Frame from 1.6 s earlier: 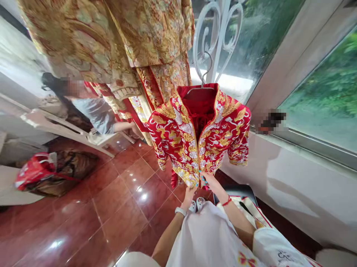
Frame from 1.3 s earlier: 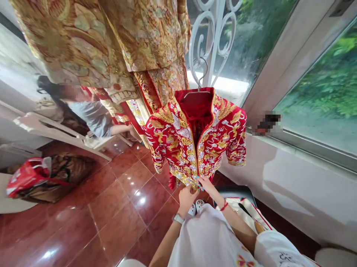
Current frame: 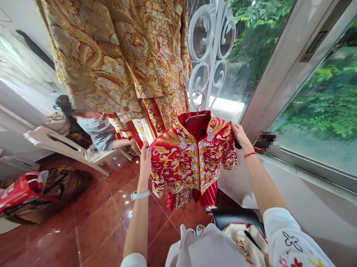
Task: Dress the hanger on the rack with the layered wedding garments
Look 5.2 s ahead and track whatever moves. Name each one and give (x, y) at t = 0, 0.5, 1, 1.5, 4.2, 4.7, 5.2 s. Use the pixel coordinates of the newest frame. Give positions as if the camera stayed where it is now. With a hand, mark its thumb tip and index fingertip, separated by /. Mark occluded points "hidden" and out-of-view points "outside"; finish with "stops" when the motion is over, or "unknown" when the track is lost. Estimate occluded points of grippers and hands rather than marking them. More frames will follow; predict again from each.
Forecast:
wooden hanger with black arms: (258, 247) (258, 247) hidden hidden hidden (205, 202) (207, 123)
left hand: (149, 151)/(150, 146) (146, 144)/(150, 142) (166, 184)/(168, 183) unknown
right hand: (231, 122)/(227, 124) (234, 127)/(232, 126) (221, 178)/(220, 179) (219, 178)/(218, 179) unknown

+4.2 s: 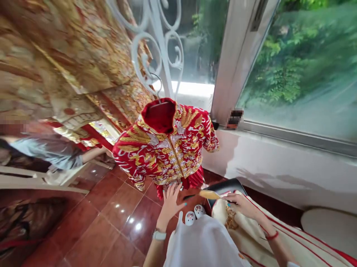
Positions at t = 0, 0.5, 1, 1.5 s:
wooden hanger with black arms: hidden (173, 193) (168, 112) (159, 110)
left hand: (181, 201)/(181, 187) (156, 192)/(164, 185) (144, 130)/(140, 136) (140, 125)/(129, 132)

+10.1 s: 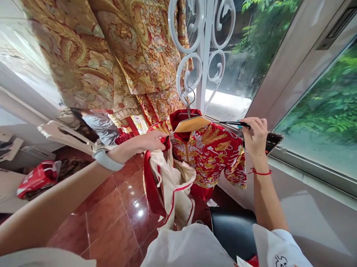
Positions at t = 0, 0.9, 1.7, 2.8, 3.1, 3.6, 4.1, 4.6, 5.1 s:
cream skirt with red trim: (169, 185) (179, 190) (193, 178) (193, 176) (184, 177) (180, 175) (187, 170) (190, 165) (190, 166)
left hand: (160, 144)/(164, 139) (157, 141)/(163, 143) (155, 140)/(160, 138) (217, 139)/(227, 130) (197, 149)/(208, 144) (144, 132)/(146, 122) (170, 143)/(171, 137) (182, 182)/(185, 178) (185, 190)/(185, 193)
right hand: (241, 124)/(236, 122) (203, 171)/(200, 174) (266, 126)/(255, 125) (246, 105)/(234, 103) (215, 145)/(217, 137) (218, 135)/(224, 141) (204, 149)/(208, 153) (185, 174)/(188, 168) (189, 192)/(188, 187)

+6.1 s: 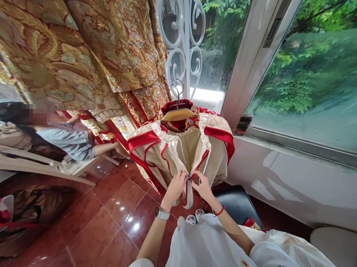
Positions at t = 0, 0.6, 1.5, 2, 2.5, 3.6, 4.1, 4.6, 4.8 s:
left hand: (185, 178)/(188, 179) (184, 169)/(185, 172) (182, 142)/(180, 143) (180, 136)/(181, 139) (177, 130)/(176, 124) (181, 181)/(185, 183) (187, 185)/(188, 189) (191, 172)/(184, 163) (198, 169)/(197, 163)
right hand: (192, 181)/(190, 177) (188, 177)/(187, 180) (187, 182)/(187, 187) (187, 182)/(191, 190) (194, 195)/(190, 193) (175, 157)/(175, 160) (180, 163)/(179, 169) (194, 148)/(193, 148) (189, 154)/(190, 161)

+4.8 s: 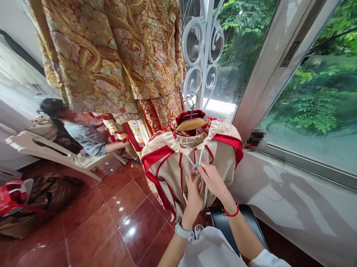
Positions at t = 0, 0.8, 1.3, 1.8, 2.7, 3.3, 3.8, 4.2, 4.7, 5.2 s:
left hand: (204, 181)/(203, 175) (187, 196)/(186, 210) (190, 191)/(197, 202) (191, 147)/(196, 148) (116, 174)/(110, 174) unknown
right hand: (197, 164)/(196, 171) (195, 140)/(189, 150) (184, 161)/(181, 155) (198, 153)/(192, 157) (217, 142)/(212, 142) (212, 159)/(206, 149) (202, 149)/(203, 146) (199, 146)/(198, 153) (205, 148)/(202, 149) (187, 141)/(187, 145)

